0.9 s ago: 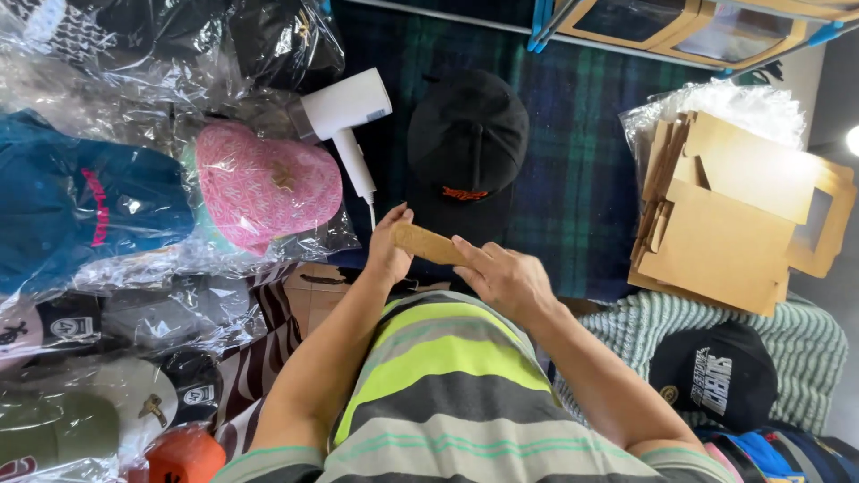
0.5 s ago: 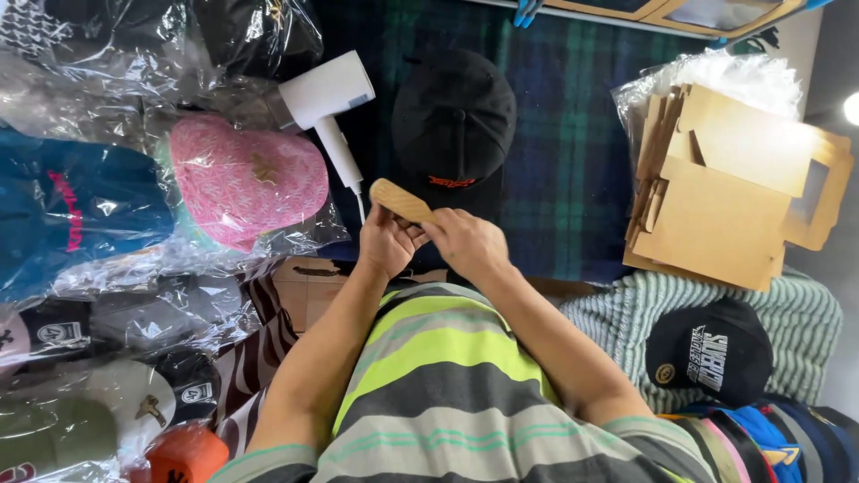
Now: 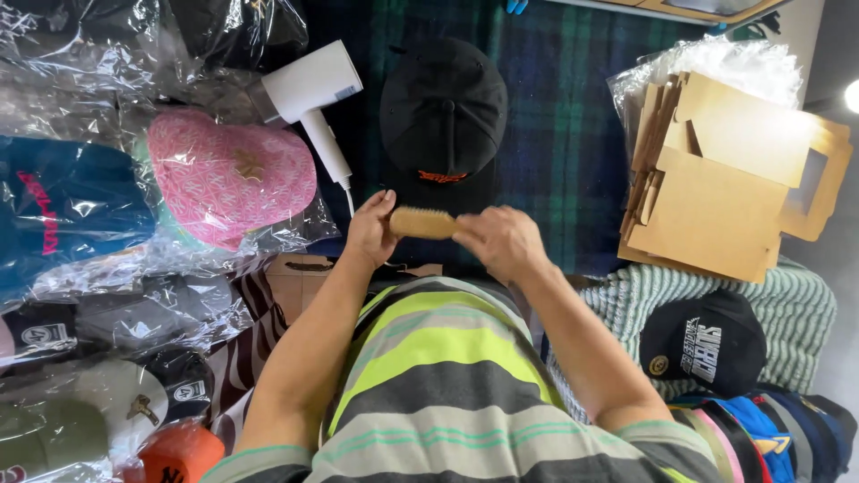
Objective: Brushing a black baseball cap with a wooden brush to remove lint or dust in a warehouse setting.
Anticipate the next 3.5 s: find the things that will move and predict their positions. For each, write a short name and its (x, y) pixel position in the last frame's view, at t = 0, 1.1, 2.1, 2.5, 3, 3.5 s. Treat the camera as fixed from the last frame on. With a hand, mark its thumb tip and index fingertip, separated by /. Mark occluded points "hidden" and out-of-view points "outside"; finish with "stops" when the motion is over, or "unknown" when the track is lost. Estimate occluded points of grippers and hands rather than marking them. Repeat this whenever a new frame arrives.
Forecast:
wooden brush: (429, 224) (525, 177) (516, 154) (554, 164) (546, 159) (550, 145)
left hand: (390, 192)/(388, 196) (392, 191)/(392, 193) (390, 190)/(393, 190) (393, 187)/(394, 188) (389, 192)/(383, 192) (414, 40)/(418, 49)
right hand: (454, 231)/(458, 223) (547, 200)/(552, 187) (525, 189)/(508, 198) (546, 188)/(546, 200) (532, 188)/(546, 178) (498, 59)/(486, 61)

